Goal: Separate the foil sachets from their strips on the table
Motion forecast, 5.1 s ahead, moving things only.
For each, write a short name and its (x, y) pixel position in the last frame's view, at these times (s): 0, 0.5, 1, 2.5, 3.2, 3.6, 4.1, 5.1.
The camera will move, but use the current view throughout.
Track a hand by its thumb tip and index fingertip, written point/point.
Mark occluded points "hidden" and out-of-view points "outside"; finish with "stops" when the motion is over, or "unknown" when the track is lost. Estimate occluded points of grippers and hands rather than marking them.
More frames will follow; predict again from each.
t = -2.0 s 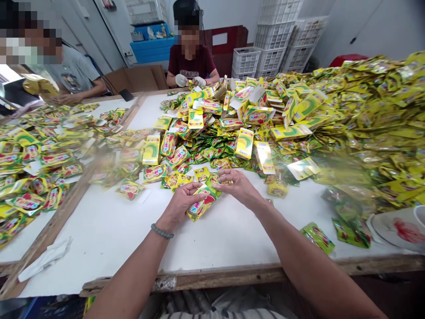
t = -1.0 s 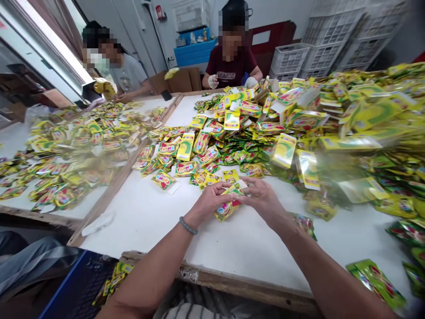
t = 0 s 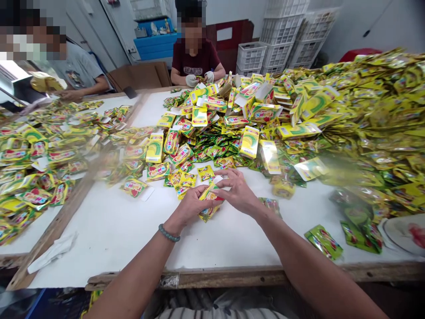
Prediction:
yellow printed carton: (134, 187) (134, 187) (134, 187) (134, 187) (134, 191) (157, 200) (205, 207) (205, 210)
small stack of yellow and green sachets: hidden hidden (230, 179) (212, 187) (204, 203) (213, 185) (218, 187) hidden
left hand: (222, 203)/(219, 195) (215, 200)/(214, 197) (146, 167)/(147, 166) (213, 185)/(201, 180) (133, 193)/(141, 181) (166, 199)/(158, 199) (212, 201)/(208, 194) (212, 199)/(213, 193)
right hand: (213, 192)/(215, 197) (215, 185)/(215, 189) (229, 174)/(224, 174) (215, 182)/(222, 189) (203, 200)/(203, 201) (211, 184)/(212, 185) (220, 186)/(220, 189) (213, 192)/(212, 194)

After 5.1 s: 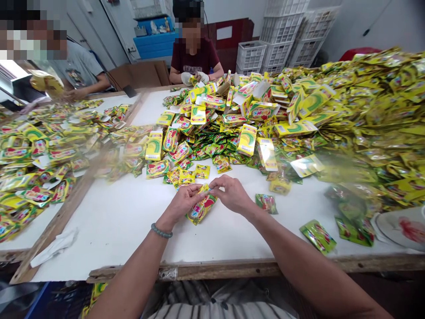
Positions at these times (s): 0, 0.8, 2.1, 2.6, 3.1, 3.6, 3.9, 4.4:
small stack of yellow and green sachets: hidden hidden (222, 183) (217, 188) (210, 188) (198, 180) (199, 181) (208, 182)
right hand: (211, 189)/(210, 190) (208, 188)/(206, 183) (222, 179)/(218, 170) (218, 183)/(219, 172) (208, 182)/(211, 181) (217, 176)/(214, 174) (211, 179)/(203, 178) (207, 181)/(206, 177)

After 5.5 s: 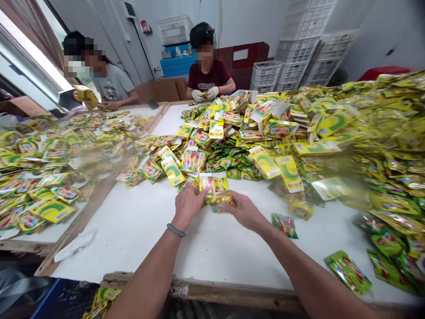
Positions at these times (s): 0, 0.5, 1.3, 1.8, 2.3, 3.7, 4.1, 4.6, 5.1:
yellow printed carton: (203, 186) (213, 199) (221, 207) (221, 206) (218, 206) hidden hidden hidden hidden
small stack of yellow and green sachets: (222, 201) (236, 188) (236, 191) (235, 190) (231, 188) hidden hidden hidden hidden
left hand: (206, 186)/(197, 190) (219, 194)/(214, 188) (227, 203)/(223, 195) (230, 200)/(226, 192) (225, 197)/(223, 190) unknown
right hand: (219, 205)/(215, 199) (232, 189)/(230, 186) (235, 195)/(235, 196) (234, 191)/(233, 192) (232, 193)/(233, 194) (231, 189)/(231, 189) (230, 192)/(229, 192) (223, 198)/(230, 198) (227, 193)/(232, 192)

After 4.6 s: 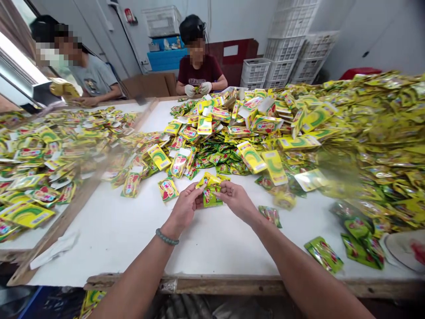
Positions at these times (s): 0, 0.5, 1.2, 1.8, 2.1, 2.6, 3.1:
yellow printed carton: (168, 189) (168, 189) (172, 193) (181, 197) (204, 204) (204, 210) (203, 210)
small stack of yellow and green sachets: (211, 192) (214, 188) (218, 188) (217, 188) (222, 189) (220, 194) (217, 191)
left hand: (208, 187)/(208, 185) (207, 191)/(206, 186) (179, 196)/(186, 180) (188, 201)/(183, 198) (209, 197)/(209, 193) (212, 204)/(213, 198) (211, 201)/(212, 194)
right hand: (211, 193)/(218, 193) (214, 188)/(220, 187) (213, 190)/(214, 187) (216, 186)/(218, 184) (220, 187)/(221, 187) (216, 198)/(215, 187) (216, 196)/(218, 187)

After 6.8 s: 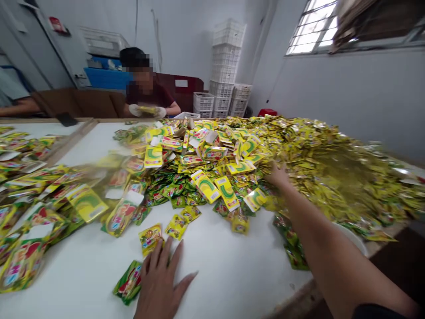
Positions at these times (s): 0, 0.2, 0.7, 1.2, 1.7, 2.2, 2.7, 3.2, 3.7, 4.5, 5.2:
yellow printed carton: (124, 213) (124, 213) (124, 213) (124, 213) (124, 213) (124, 213) (124, 213) (124, 207) (146, 252) (145, 263) (138, 257)
handful of yellow sachets: (272, 175) (267, 176) (241, 184) (193, 222) (196, 224) stops
small stack of yellow sachets: hidden hidden hidden hidden (164, 242) (147, 255) (143, 265) (161, 238) (171, 221) (161, 234) hidden
left hand: (186, 272)/(180, 244) (188, 270)/(182, 242) (167, 254)/(160, 234) (132, 257)/(126, 243) (129, 268)/(118, 263) (138, 256)/(135, 251) (146, 262)/(144, 254) (136, 217)/(123, 212) (143, 248)/(146, 237) (150, 251)/(151, 242) (139, 249)/(143, 242)
right hand: (263, 176)/(270, 166) (264, 176)/(268, 170) (241, 189)/(240, 174) (208, 225)/(196, 221) (160, 255)/(156, 234) (144, 251)/(152, 246) (139, 263)/(144, 249) (153, 242)/(156, 232) (169, 222)/(170, 215) (162, 237)/(158, 229) (148, 252)/(153, 227)

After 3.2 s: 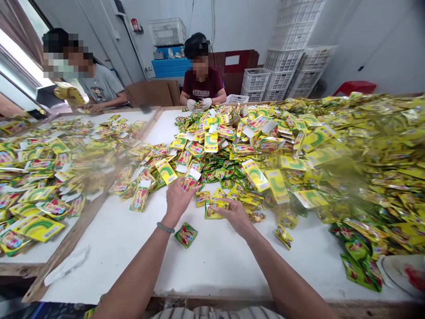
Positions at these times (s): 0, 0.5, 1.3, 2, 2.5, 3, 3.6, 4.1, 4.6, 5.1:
yellow printed carton: (190, 180) (204, 215) (204, 221) (200, 216) (193, 228) hidden hidden hidden hidden hidden
small stack of yellow sachets: (216, 208) (225, 198) (216, 206) hidden hidden hidden hidden hidden hidden hidden
green foil sachet: (186, 235) (186, 235) (186, 235) (186, 235) (186, 235) (186, 235) (194, 212) (196, 216) (197, 215) (200, 214)
yellow foil sachets: hidden hidden hidden hidden hidden (203, 207) (209, 209) (206, 212) (208, 211) (210, 213)
left hand: (199, 189)/(190, 183) (206, 211)/(205, 205) (211, 214)/(209, 209) (205, 211)/(204, 207) (204, 224)/(204, 219) (138, 200)/(130, 201) (201, 207)/(196, 208) (205, 214)/(198, 209) (202, 208)/(201, 206) (210, 215)/(206, 210)
right hand: (213, 209)/(212, 203) (224, 199)/(223, 194) (217, 208)/(213, 202) (208, 215)/(212, 199) (201, 225)/(198, 208) (209, 209)/(201, 206) (209, 207)/(213, 207) (206, 211)/(208, 210) (207, 208)/(218, 211) (205, 213)/(207, 208)

